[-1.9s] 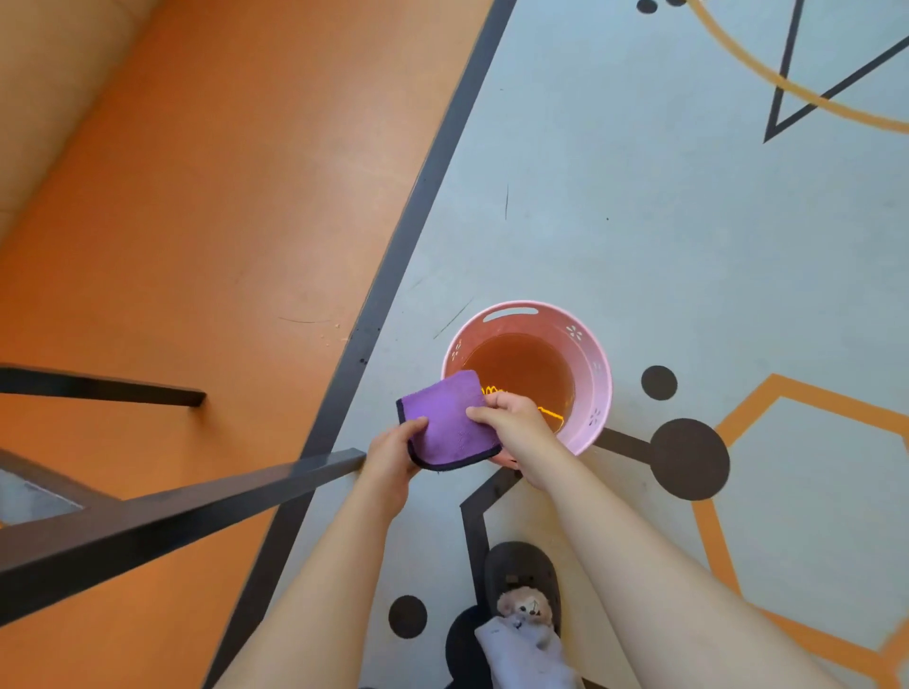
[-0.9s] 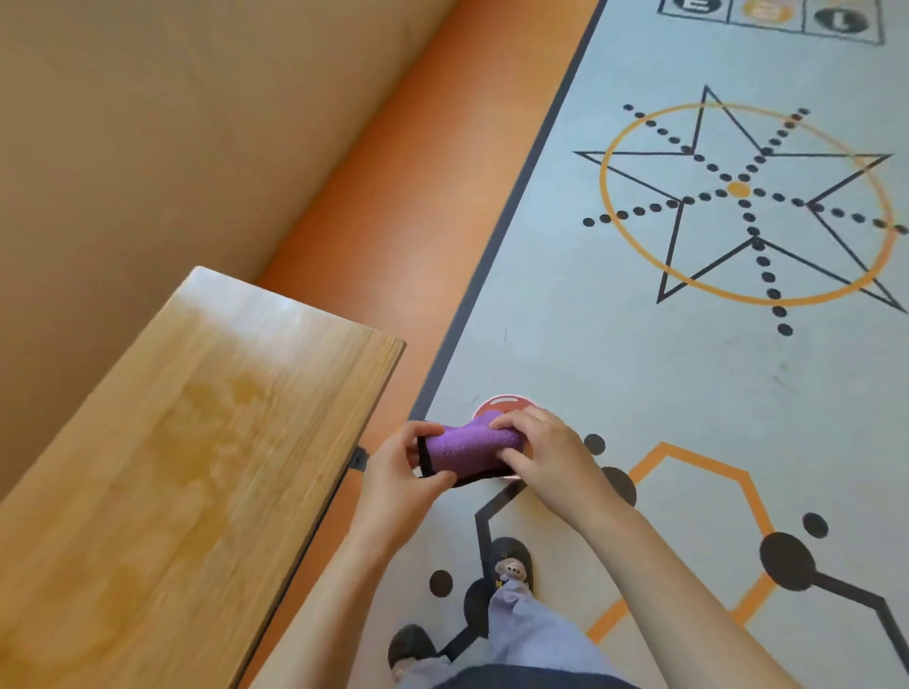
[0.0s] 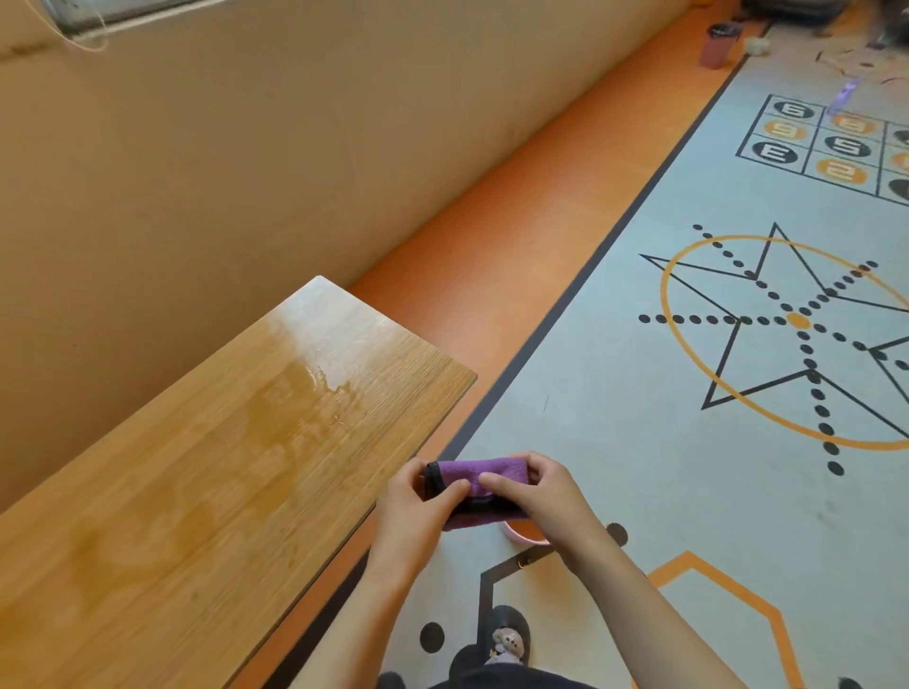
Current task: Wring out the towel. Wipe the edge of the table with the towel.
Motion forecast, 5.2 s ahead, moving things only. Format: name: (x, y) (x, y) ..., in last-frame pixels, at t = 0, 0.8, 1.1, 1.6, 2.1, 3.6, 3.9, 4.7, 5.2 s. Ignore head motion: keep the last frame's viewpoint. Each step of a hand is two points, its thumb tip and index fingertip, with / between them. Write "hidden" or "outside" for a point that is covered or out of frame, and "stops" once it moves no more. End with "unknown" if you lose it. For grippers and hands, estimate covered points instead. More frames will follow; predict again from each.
purple towel with black trim: (477, 489) (469, 470) (456, 491) (447, 477) (407, 482) (475, 360) (470, 355) (432, 333) (346, 281)
left hand: (468, 481)/(458, 475) (482, 487)/(478, 464) (449, 514)/(457, 484) (360, 488)/(344, 473) (350, 473)/(343, 467) (316, 419)/(312, 416) (268, 363)/(260, 357) (267, 336)/(250, 330) (269, 337)/(251, 330)
right hand: (478, 480)/(492, 474) (460, 461)/(457, 466) (448, 477)/(443, 484) (438, 477)/(447, 464) (396, 489)/(404, 477) (475, 366)/(467, 353) (472, 361)/(461, 351) (431, 341)/(423, 330) (343, 285)/(338, 276)

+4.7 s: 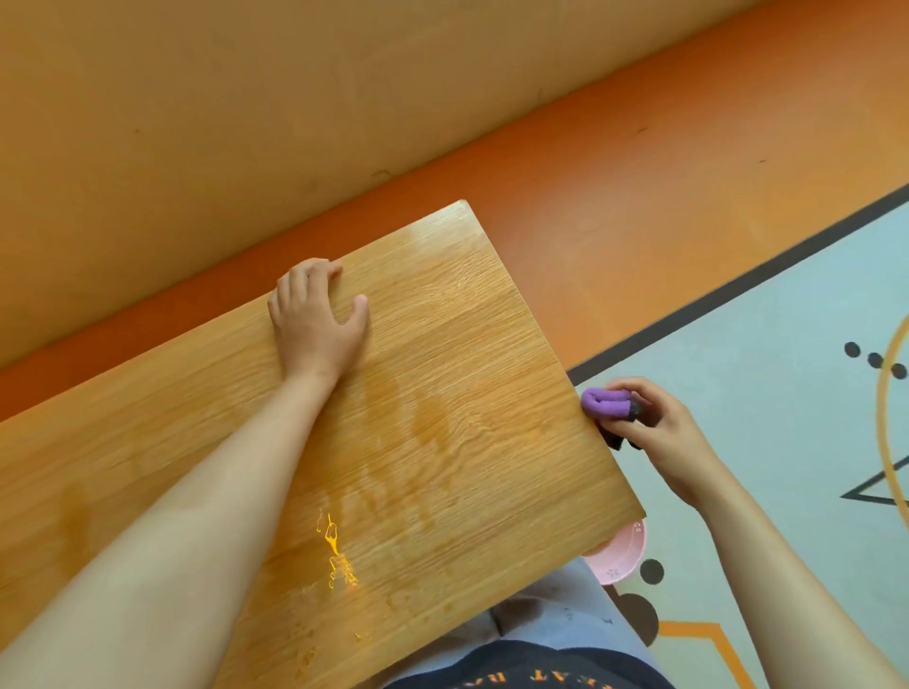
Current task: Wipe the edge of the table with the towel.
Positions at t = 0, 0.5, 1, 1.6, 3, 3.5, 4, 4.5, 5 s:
purple towel with black trim: (611, 412) (508, 241) (482, 195) (435, 187) (246, 278) (261, 272) (202, 298) (12, 390) outside
left hand: (357, 294)/(336, 268) (359, 295)/(338, 269) (358, 294)/(337, 268) (358, 294)/(338, 267) (203, 312)/(206, 338) (205, 312)/(210, 337) (71, 365)/(78, 358) (19, 403)/(27, 413) (13, 403)/(30, 409)
right hand: (603, 424)/(599, 398) (499, 247)/(497, 226) (471, 206)/(469, 183) (431, 202)/(421, 195) (252, 291)/(243, 281) (259, 285)/(243, 271) (202, 308)/(184, 296) (27, 396)/outside outside

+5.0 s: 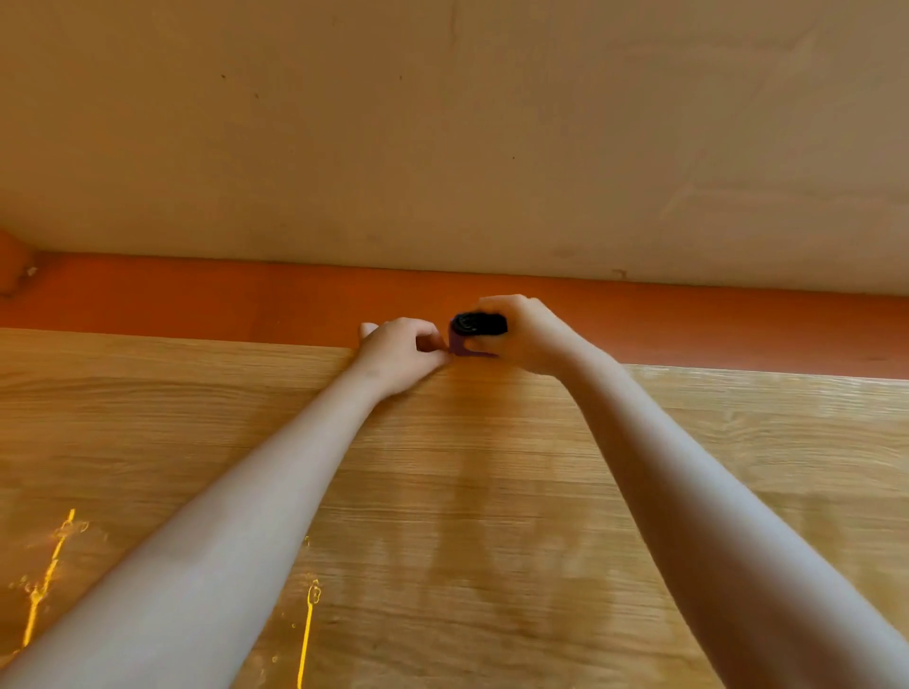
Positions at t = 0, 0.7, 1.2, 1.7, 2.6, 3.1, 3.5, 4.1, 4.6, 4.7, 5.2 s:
purple towel with black trim: (476, 332) (479, 333) (329, 326) (237, 318) (156, 311) (74, 307) outside outside outside outside outside
left hand: (459, 339)/(450, 348) (413, 316)/(419, 321) (215, 338)/(216, 347) (212, 336)/(222, 338) outside outside outside outside outside outside outside
right hand: (466, 342)/(465, 332) (473, 342)/(470, 327) (318, 334)/(325, 315) (223, 327)/(239, 310) (136, 321)/(150, 299) (53, 313)/(67, 293) outside outside outside outside outside

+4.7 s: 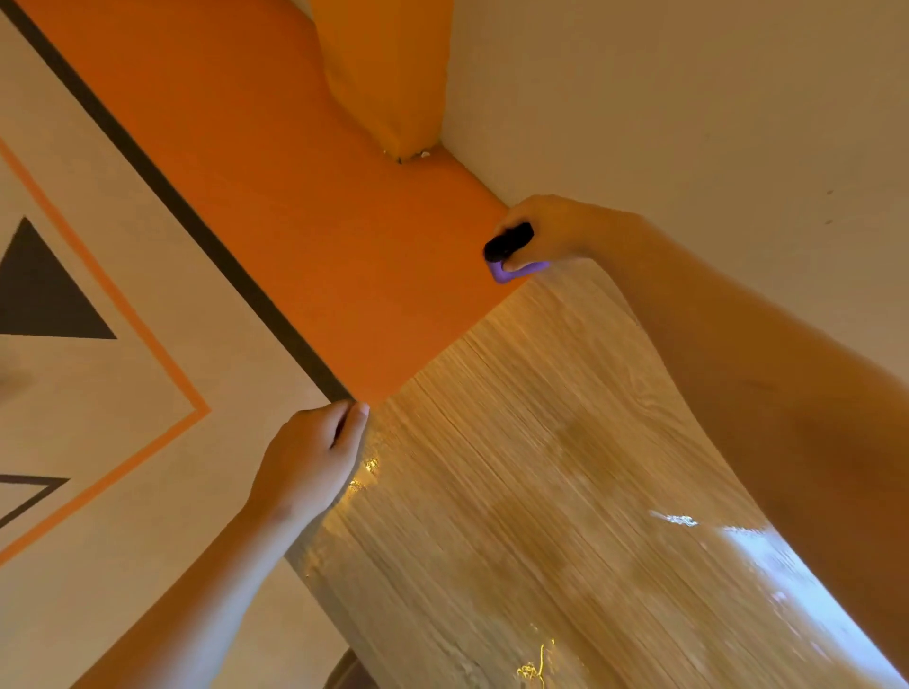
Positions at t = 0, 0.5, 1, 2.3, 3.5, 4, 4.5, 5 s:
purple towel with black trim: (511, 251) (479, 285) (481, 287) (235, 483) (295, 606) (282, 595) outside outside
left hand: (363, 404)/(343, 452) (363, 405)/(340, 451) (361, 403)/(338, 449) (263, 510)/(211, 446) (316, 607)/(295, 586) (304, 588)/(278, 573) outside outside
right hand: (508, 268)/(500, 256) (469, 300)/(479, 294) (471, 306)/(469, 295) (236, 512)/(232, 473) (326, 499)/(315, 462) (322, 497)/(309, 460) outside outside

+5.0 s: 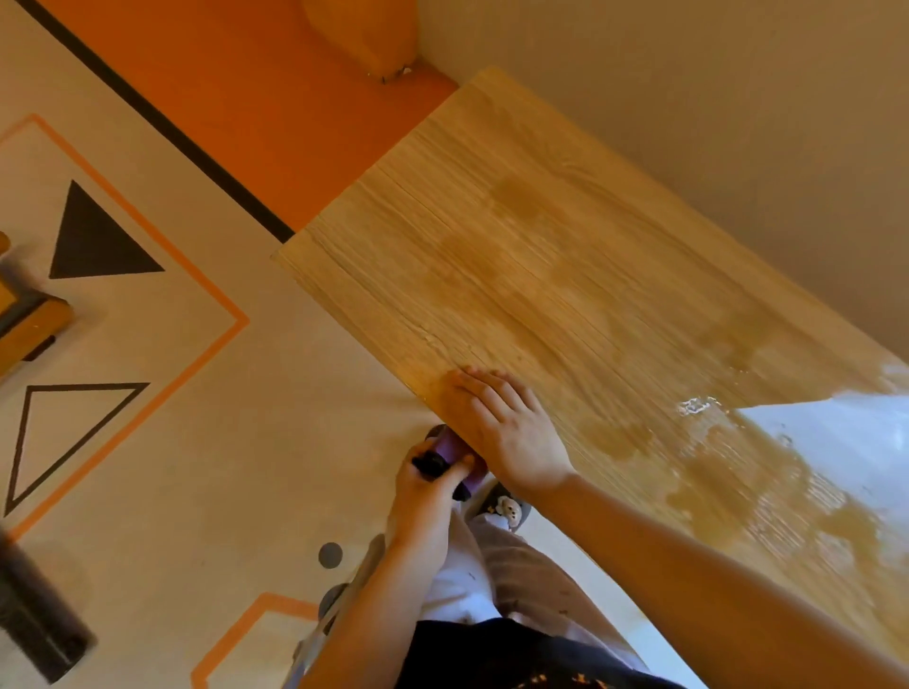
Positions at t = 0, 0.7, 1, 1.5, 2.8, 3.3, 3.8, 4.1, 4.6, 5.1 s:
purple towel with black trim: (450, 462) (456, 466) (460, 468) (544, 551) (647, 635) outside outside outside outside outside
left hand: (476, 454)/(452, 438) (476, 467)/(458, 447) (478, 470)/(467, 451) (566, 554)/(547, 523) (645, 636)/(636, 621) (674, 575)/(685, 559) (668, 575)/(682, 559) (690, 581)/(709, 570) outside outside
right hand: (469, 416)/(457, 385) (464, 414)/(457, 390) (558, 466)/(555, 426) (658, 573)/(649, 542) (653, 647)/(625, 629) outside outside outside outside outside

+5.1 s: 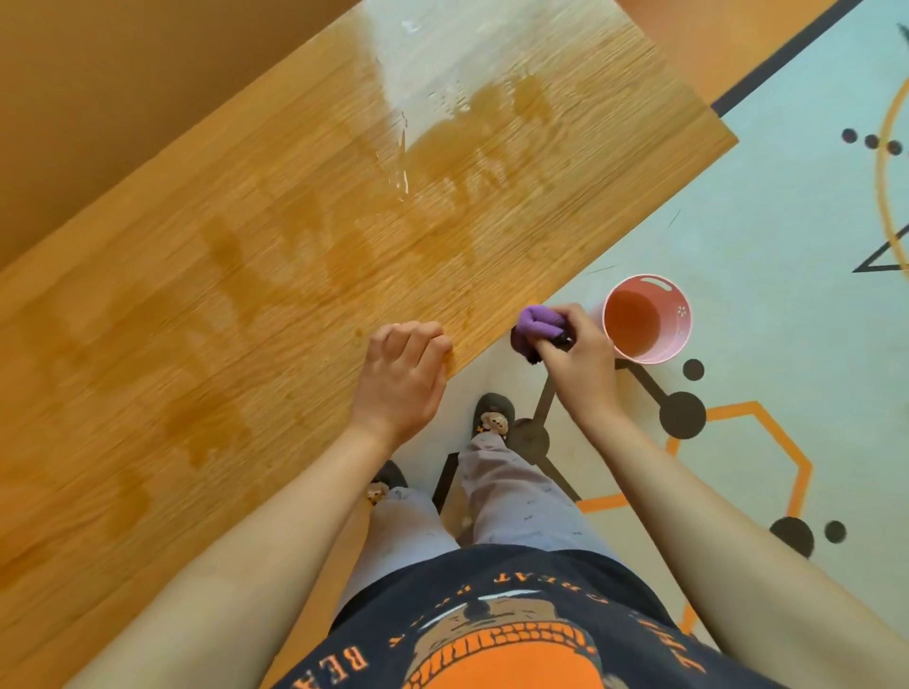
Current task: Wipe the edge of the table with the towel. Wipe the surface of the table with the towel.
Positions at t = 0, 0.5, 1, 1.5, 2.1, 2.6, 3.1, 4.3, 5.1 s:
purple towel with black trim: (540, 331) (656, 231) (745, 154) (678, 162) (95, 479) outside outside outside outside
left hand: (440, 360)/(443, 340) (449, 363)/(441, 338) (450, 364)/(441, 339) (452, 367)/(440, 340) (50, 566)/(75, 552) outside outside outside outside
right hand: (541, 338)/(540, 320) (659, 237)/(663, 219) (753, 160)/(754, 142) (670, 154)/(685, 146) (61, 485)/(81, 462) outside outside outside outside

